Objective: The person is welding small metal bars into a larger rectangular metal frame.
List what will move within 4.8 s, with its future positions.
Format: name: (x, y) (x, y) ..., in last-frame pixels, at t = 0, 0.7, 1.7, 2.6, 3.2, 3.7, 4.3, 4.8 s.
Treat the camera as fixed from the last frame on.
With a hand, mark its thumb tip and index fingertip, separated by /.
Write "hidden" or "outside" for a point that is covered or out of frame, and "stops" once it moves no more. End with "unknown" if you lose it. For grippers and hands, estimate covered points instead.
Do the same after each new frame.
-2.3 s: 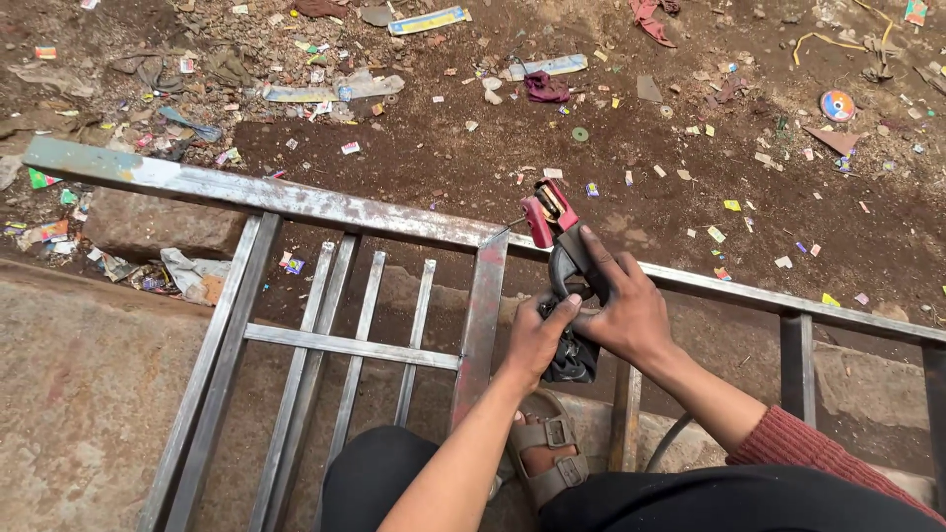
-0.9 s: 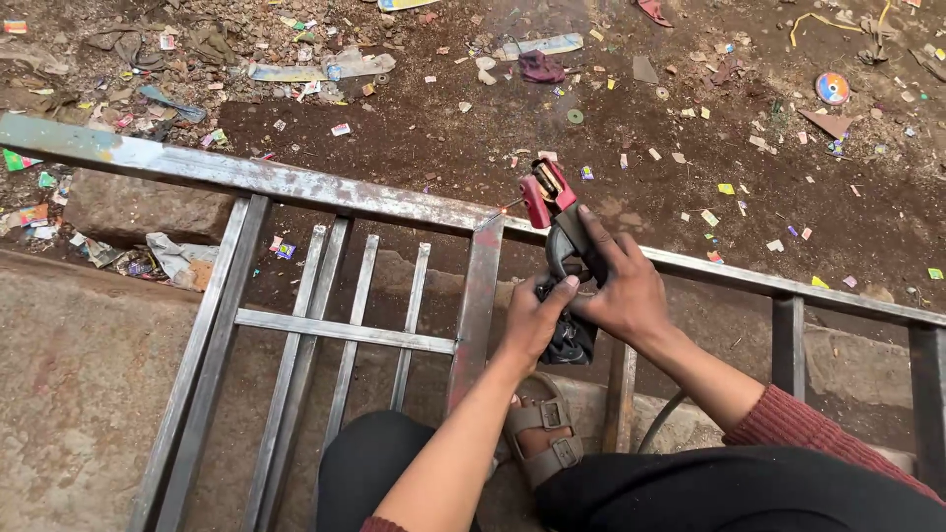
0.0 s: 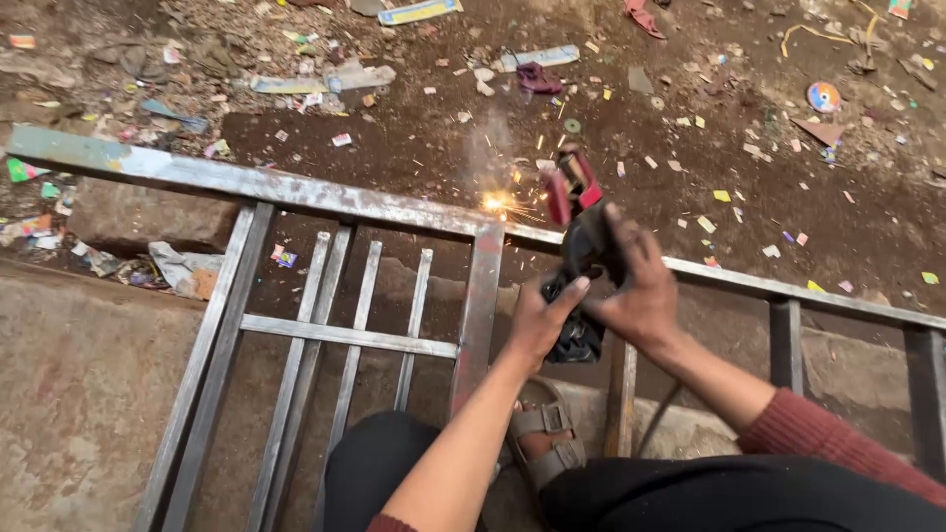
red and black welding electrode holder: (582, 217) (581, 248) (576, 237) (579, 236) (572, 236) (585, 240) stops

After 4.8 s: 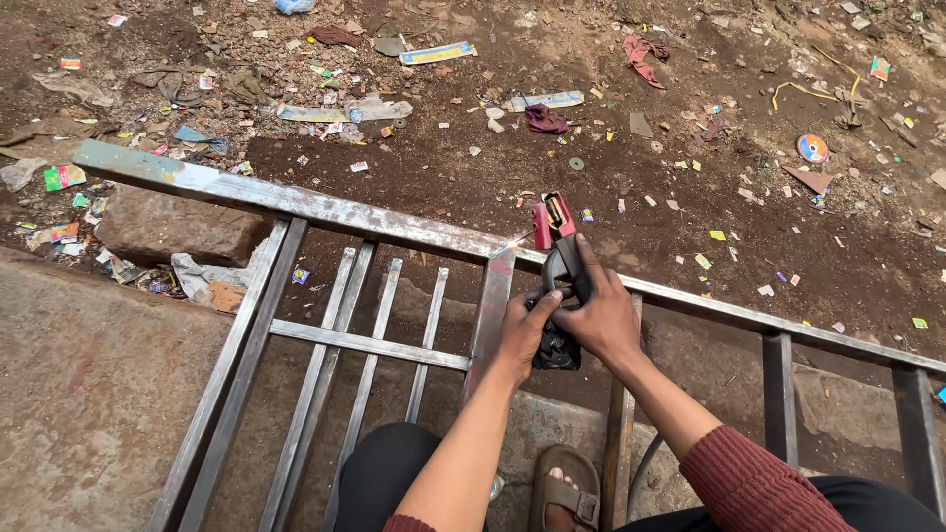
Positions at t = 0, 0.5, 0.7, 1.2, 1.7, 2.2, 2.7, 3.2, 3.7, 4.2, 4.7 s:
red and black welding electrode holder: (563, 250) (567, 239) (562, 239) (558, 242) (568, 229) (561, 232) (561, 228) (566, 229) (561, 232) stops
black welding goggles: (557, 347) (558, 339) stops
left hand: (557, 294)/(564, 294) (559, 288)/(563, 287) (558, 288)/(561, 287) (554, 287)/(559, 286) (560, 277)/(566, 277) (557, 279)/(560, 278) (558, 275)/(561, 274) (562, 279)/(562, 278) stops
right hand: (556, 313)/(584, 233) (553, 295)/(587, 224) (553, 299)/(584, 224) (553, 301)/(579, 224) (552, 288)/(587, 216) (553, 293)/(581, 217) (553, 292)/(579, 219) (557, 291)/(587, 215) (553, 293)/(582, 217) (554, 289)/(588, 230) (555, 297)/(583, 221)

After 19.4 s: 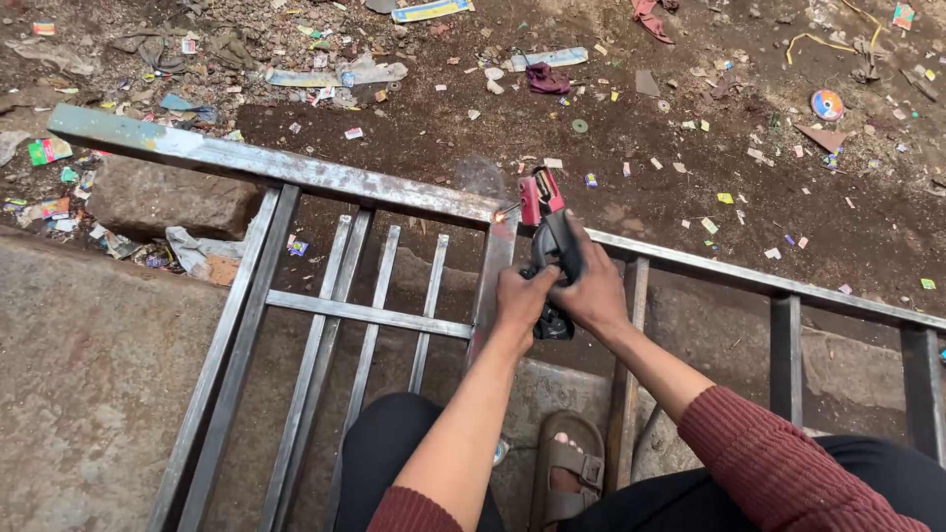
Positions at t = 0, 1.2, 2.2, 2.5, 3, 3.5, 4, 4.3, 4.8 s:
left hand: (555, 270)/(558, 271) (554, 271)/(555, 275) (551, 270)/(554, 270) (553, 272)/(553, 270) (551, 269)/(552, 266) (548, 268)/(551, 266) (555, 273)/(556, 274) (562, 274)/(558, 272) (561, 266)/(546, 255)
right hand: (550, 281)/(572, 210) (545, 284)/(574, 211) (543, 293)/(564, 217) (543, 283)/(572, 211) (543, 283)/(567, 212) (541, 289)/(560, 220) (550, 282)/(585, 217) (556, 278)/(600, 217) (541, 279)/(559, 241)

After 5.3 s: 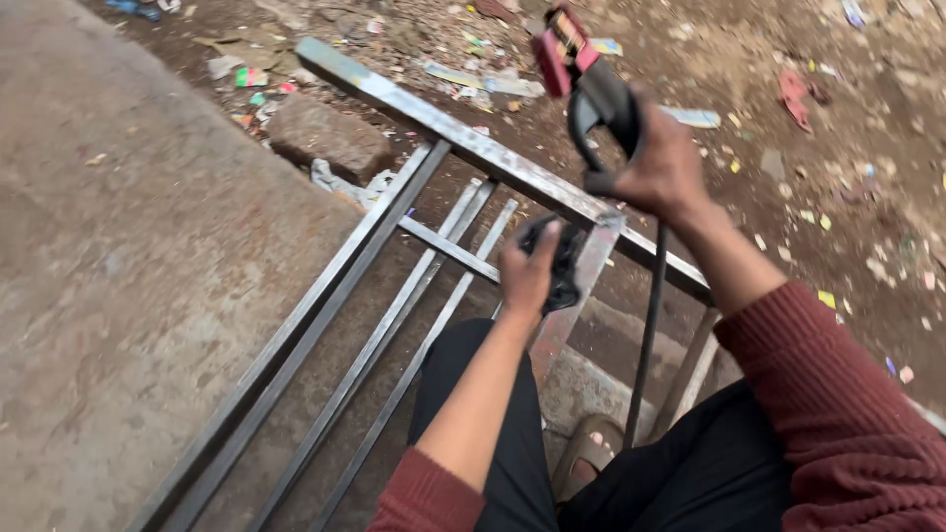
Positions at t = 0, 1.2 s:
red and black welding electrode holder: (594, 92) (511, 166)
black welding goggles: (553, 266) (430, 260)
left hand: (547, 222)/(555, 220) (434, 265)/(422, 251)
right hand: (586, 184)/(623, 99) (528, 234)/(532, 153)

